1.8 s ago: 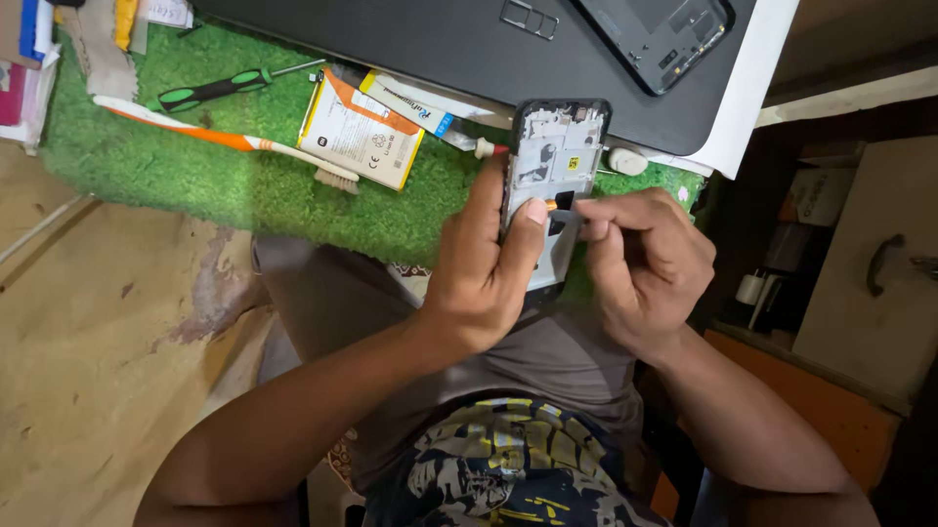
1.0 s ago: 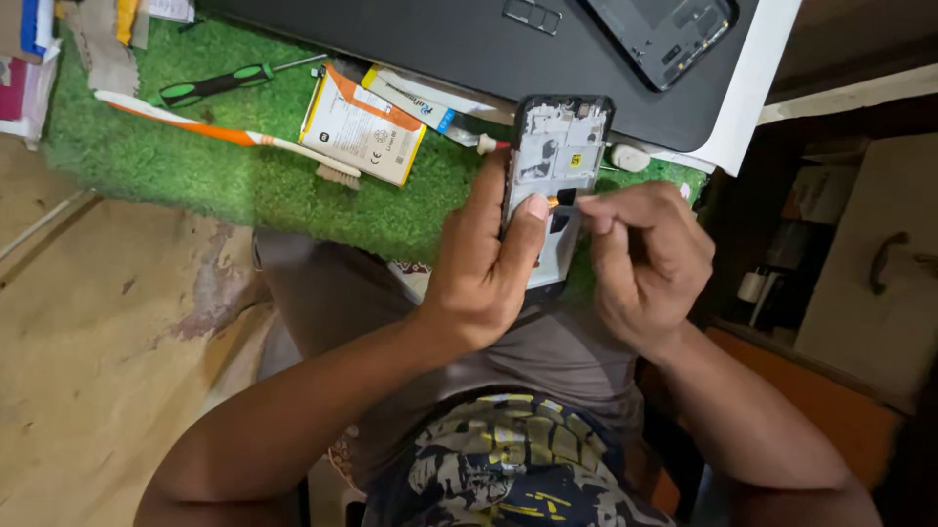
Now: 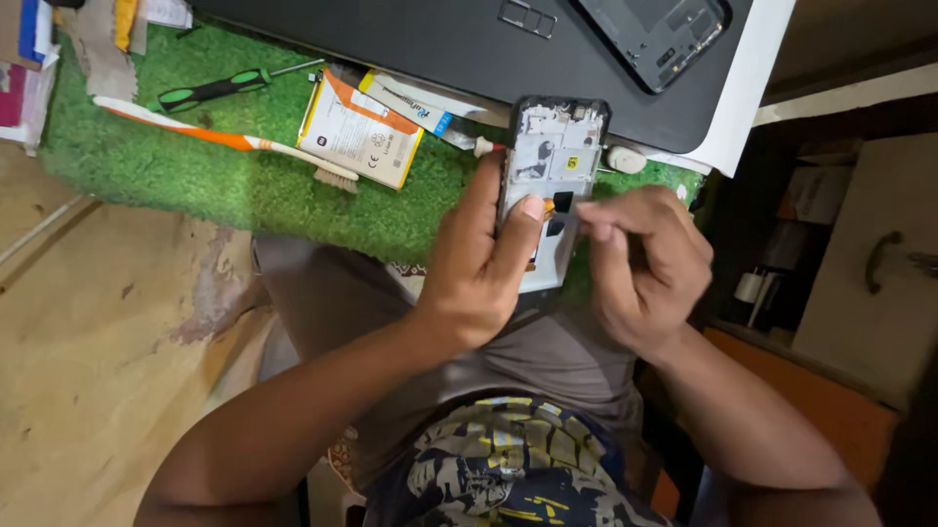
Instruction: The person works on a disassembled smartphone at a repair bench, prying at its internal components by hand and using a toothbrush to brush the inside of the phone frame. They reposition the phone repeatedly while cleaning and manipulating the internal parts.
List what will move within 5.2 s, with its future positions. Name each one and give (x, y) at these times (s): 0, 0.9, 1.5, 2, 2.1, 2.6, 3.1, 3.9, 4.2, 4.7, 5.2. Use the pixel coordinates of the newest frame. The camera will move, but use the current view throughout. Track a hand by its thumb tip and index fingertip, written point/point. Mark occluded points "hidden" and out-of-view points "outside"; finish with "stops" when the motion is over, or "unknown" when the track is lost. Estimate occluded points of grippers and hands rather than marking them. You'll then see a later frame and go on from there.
disassembled smartphone frame: (548, 196) (522, 252) (523, 250) (534, 243) stops
thin metal scraper blade: (573, 218) (612, 229) (591, 244) (597, 254) (596, 255) (591, 258) (585, 253) (585, 253) stops
left hand: (535, 204)/(538, 161) (499, 301)/(551, 193) (498, 314)/(538, 208) (503, 273)/(560, 200) stops
right hand: (608, 219)/(594, 212) (627, 237)/(623, 220) (607, 256)/(600, 244) (603, 263)/(605, 260) (602, 267)/(605, 258) (625, 301)/(596, 255) (621, 313)/(591, 255) (613, 295)/(593, 252) (612, 286)/(593, 250) (612, 285)/(595, 251) (606, 282)/(589, 246)

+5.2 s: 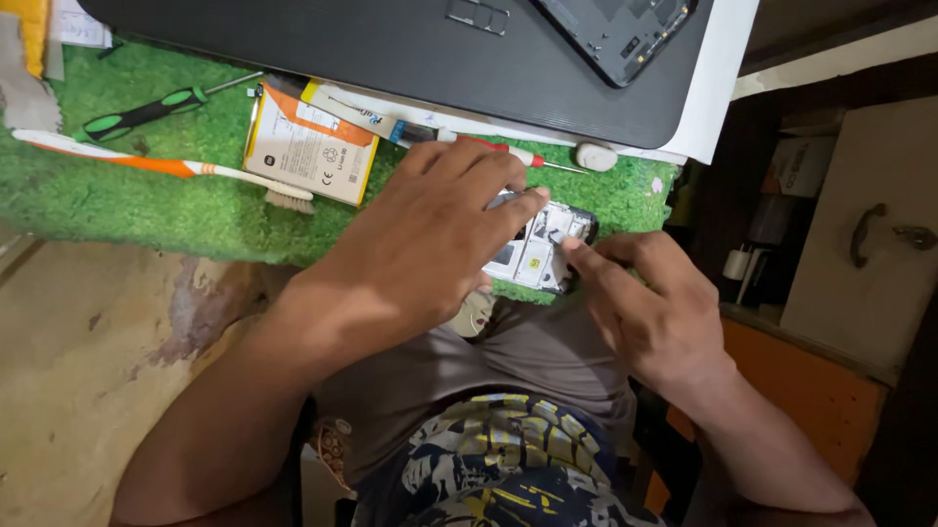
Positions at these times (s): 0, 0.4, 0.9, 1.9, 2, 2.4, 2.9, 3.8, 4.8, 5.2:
thin metal scraper blade: (563, 240) (564, 244) (570, 247) (566, 240) (563, 240) (566, 242) (563, 238) (565, 240) (672, 191) (661, 189)
right hand: (591, 274)/(570, 240) (589, 272)/(575, 243) (601, 282)/(577, 248) (594, 272)/(572, 238) (597, 278)/(572, 241) (604, 272)/(572, 244) (598, 272)/(574, 240) (589, 274)/(572, 244) (693, 195)/(688, 185) (681, 192)/(674, 187)

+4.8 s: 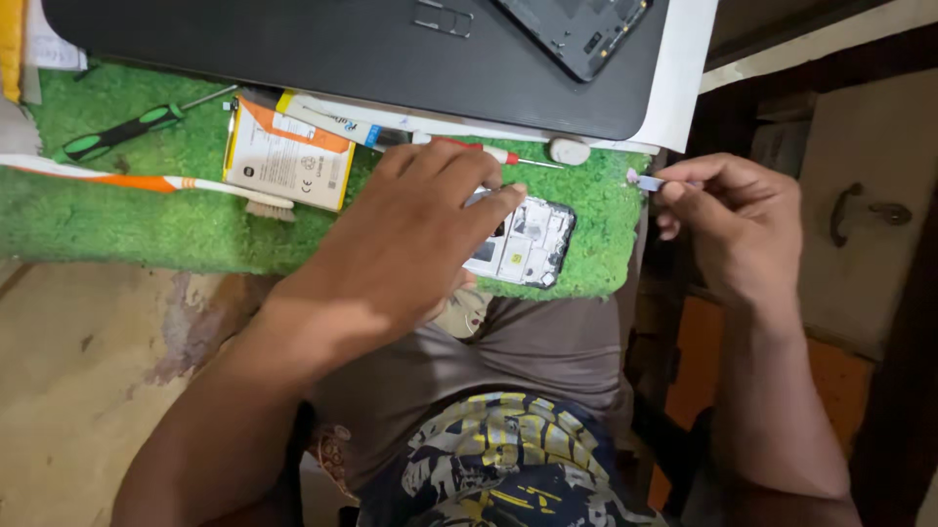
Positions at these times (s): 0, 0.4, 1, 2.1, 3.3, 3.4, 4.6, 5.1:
thin metal scraper blade: (654, 183) (643, 181) (651, 175) (545, 236) (539, 232) (540, 237) (528, 233) (529, 230)
right hand: (675, 186)/(669, 176) (663, 184)/(656, 178) (673, 172)/(665, 167) (577, 252)/(562, 244) (588, 269)/(546, 235) (582, 271)/(547, 238) (553, 266)/(534, 239) (554, 267)/(537, 239)

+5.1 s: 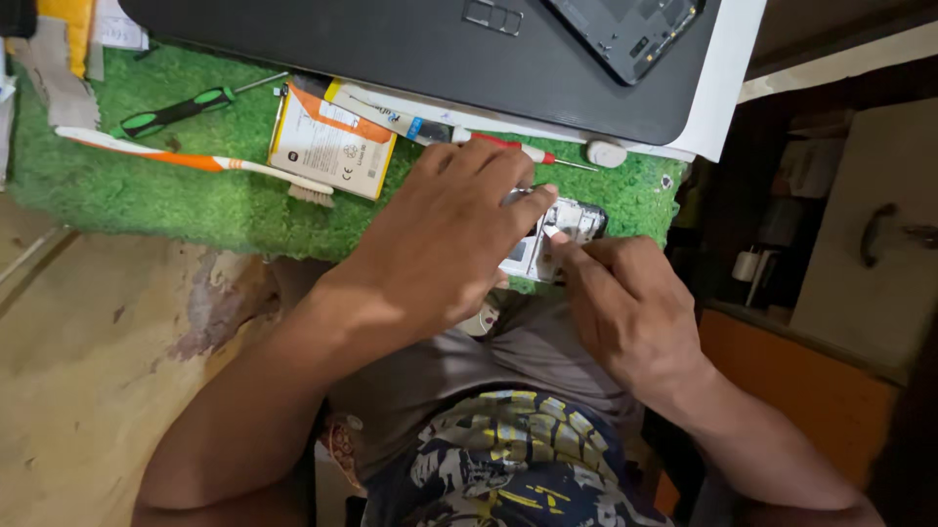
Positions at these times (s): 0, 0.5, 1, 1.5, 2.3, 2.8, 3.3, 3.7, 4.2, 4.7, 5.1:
thin metal scraper blade: (553, 231) (555, 233) (555, 228) (556, 221) (600, 217) (673, 182) (693, 185) (631, 209) (606, 226) (578, 245) (570, 240)
right hand: (575, 270)/(561, 240) (573, 275)/(562, 241) (572, 265)/(559, 235) (569, 260)/(557, 230) (628, 241)/(619, 224) (702, 180)/(687, 172) (721, 175)/(711, 171) (644, 229)/(646, 220) (664, 231)/(664, 208) (603, 278)/(586, 253) (603, 275)/(578, 242)

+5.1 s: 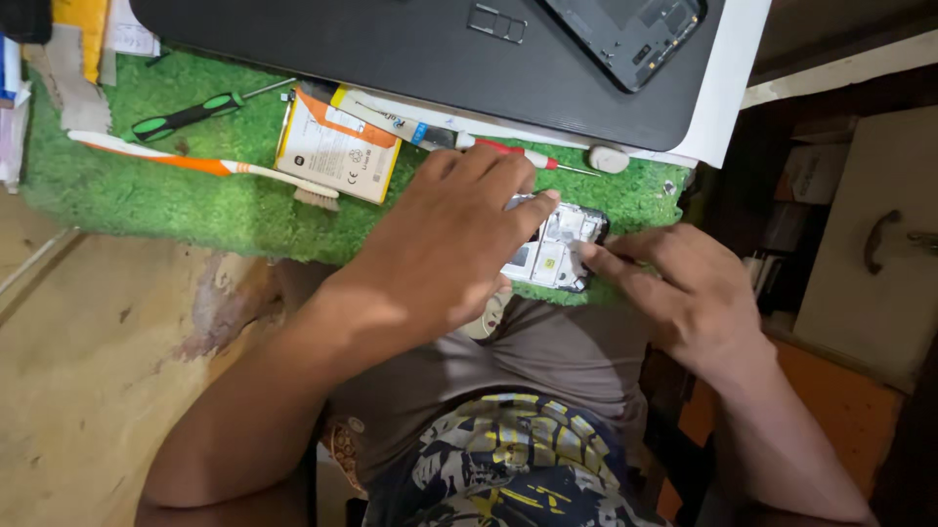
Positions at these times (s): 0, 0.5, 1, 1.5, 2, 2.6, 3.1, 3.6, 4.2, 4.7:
thin metal scraper blade: (573, 244) (561, 242) (558, 239) (555, 234) (556, 231) (559, 223) (561, 218) (629, 199) (710, 177) (564, 222)
right hand: (606, 279)/(581, 246) (594, 273)/(572, 243) (593, 289)/(565, 242) (578, 273)/(563, 242) (585, 278)/(560, 236) (588, 263)/(562, 233) (575, 251)/(565, 228) (663, 214)/(665, 202) (723, 173)/(725, 173) (591, 269)/(572, 224)

